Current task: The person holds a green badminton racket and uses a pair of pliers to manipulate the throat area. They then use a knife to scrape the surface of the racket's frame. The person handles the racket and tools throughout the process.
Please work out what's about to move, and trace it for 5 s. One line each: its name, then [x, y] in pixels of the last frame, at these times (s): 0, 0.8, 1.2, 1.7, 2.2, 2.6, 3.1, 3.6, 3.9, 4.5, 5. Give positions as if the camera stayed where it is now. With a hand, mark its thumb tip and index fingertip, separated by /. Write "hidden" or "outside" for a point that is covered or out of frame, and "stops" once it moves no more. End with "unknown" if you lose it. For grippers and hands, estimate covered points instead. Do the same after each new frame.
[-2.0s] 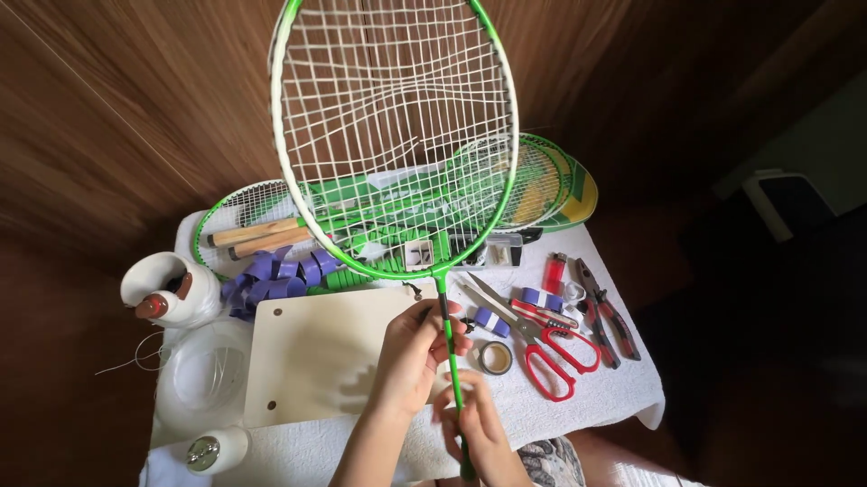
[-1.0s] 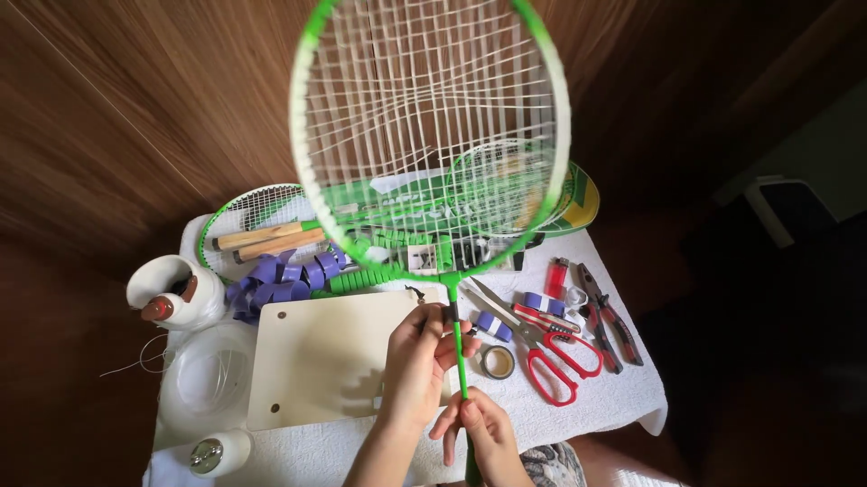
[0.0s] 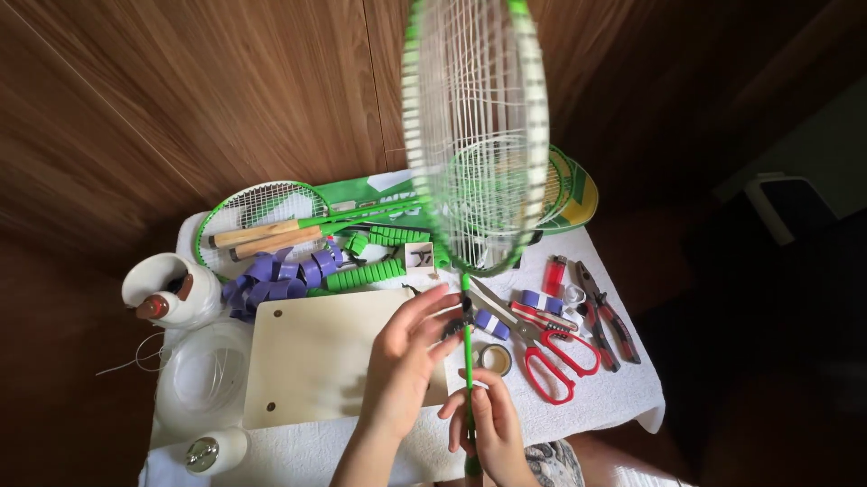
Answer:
green and white badminton racket: [466, 273] [471, 275] [480, 278] [489, 279] [484, 284] [518, 274] [474, 293] [374, 352] [466, 298] [461, 264] [429, 272]
black tape strip: [458, 318] [452, 316] [455, 312] [463, 318] [463, 311] [465, 316] [463, 315] [544, 336] [525, 343] [480, 359] [489, 336]
left hand: [424, 324]/[442, 290] [427, 321]/[437, 331] [422, 322]/[433, 329] [430, 324]/[440, 334] [438, 314]/[450, 311] [379, 333]/[427, 277] [453, 318]/[454, 309] [531, 347]/[537, 340] [460, 294]/[474, 288] [472, 358]/[440, 295] [488, 400]/[440, 302]
right hand: [480, 392]/[464, 376] [475, 398]/[457, 388] [490, 393]/[468, 388] [496, 393]/[474, 402] [499, 395]/[474, 411] [502, 388]/[490, 381] [490, 399]/[467, 410] [449, 430]/[429, 451] [482, 401]/[454, 410] [486, 375]/[460, 371] [480, 389]/[481, 373]

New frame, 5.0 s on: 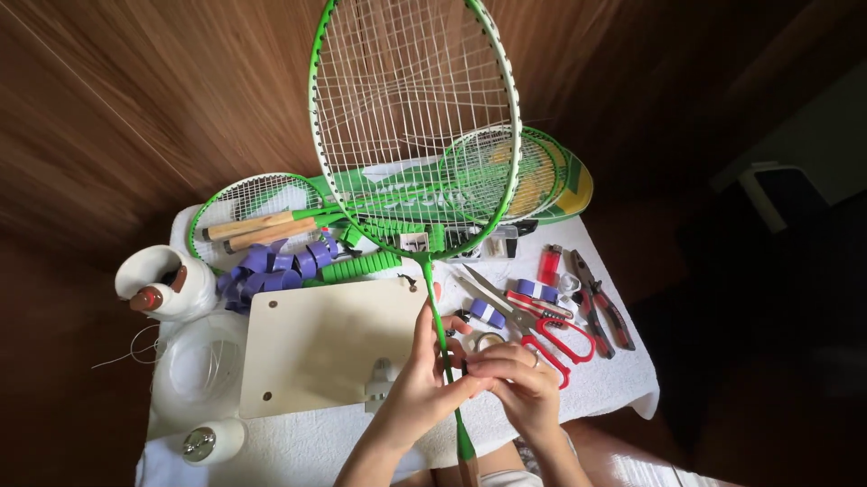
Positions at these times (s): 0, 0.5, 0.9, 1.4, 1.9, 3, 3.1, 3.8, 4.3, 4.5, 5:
green and white badminton racket: [424, 258] [398, 269] [388, 264] [388, 269] [390, 269] [387, 268] [387, 271] stops
black tape strip: [486, 321] [494, 302] [498, 289] [616, 277] [612, 266] [582, 296] [590, 291] [621, 281] [607, 236] [582, 224] [571, 225]
left hand: [483, 384]/[436, 289] [455, 380]/[417, 295] [443, 355]/[416, 295] [437, 352]/[421, 303] [439, 355]/[423, 304] [438, 353]/[423, 302] [438, 355]/[422, 304] [433, 353]/[417, 305] stops
right hand: [476, 374]/[476, 359] [453, 336]/[452, 302] [497, 303]/[494, 293] [622, 284]/[638, 260] [611, 269]/[622, 260] [577, 310]/[578, 288] [582, 304]/[585, 283] [608, 285]/[618, 275] [590, 234]/[601, 225] [578, 227]/[588, 212] [558, 233]/[570, 219]

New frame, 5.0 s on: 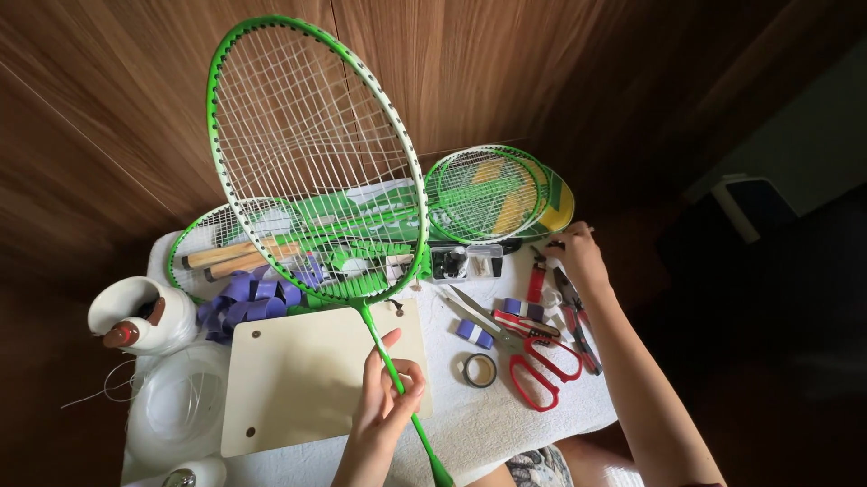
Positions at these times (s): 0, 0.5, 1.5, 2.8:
green and white badminton racket: [362, 304] [366, 303] [397, 299] [417, 125]
left hand: [419, 388]/[397, 336] [423, 388]/[401, 336] [420, 375]/[432, 348] [470, 362]/[470, 327]
right hand: [544, 253]/[554, 238] [550, 248]/[560, 234] [558, 256]/[561, 239] [445, 418]/[440, 419]

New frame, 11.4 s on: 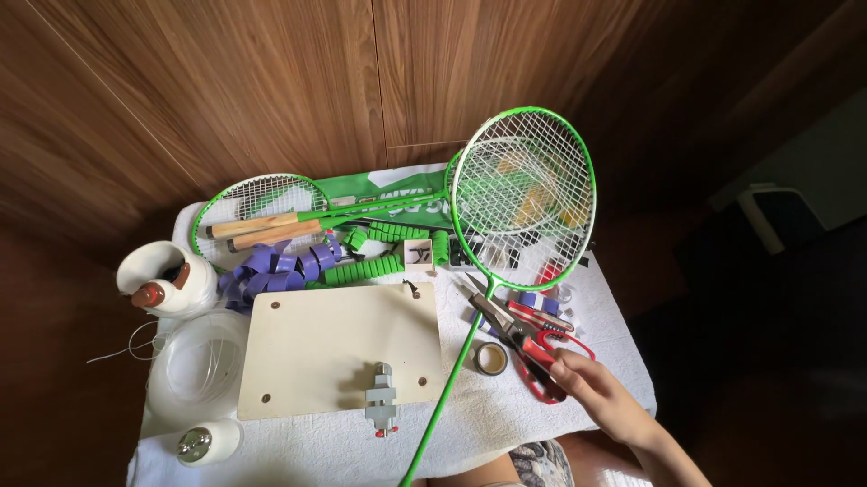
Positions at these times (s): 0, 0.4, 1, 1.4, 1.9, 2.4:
green and white badminton racket: hidden [456, 170] [477, 93] [513, 125] [514, 158] [503, 192]
red and black pliers: [522, 338] [523, 316] [474, 357] [475, 362] [483, 374] [480, 388]
right hand: [555, 368]/[546, 387] [558, 352]/[552, 372] [510, 399]/[506, 414] [512, 405]/[526, 414] [521, 408]/[537, 420] [519, 418]/[528, 435]

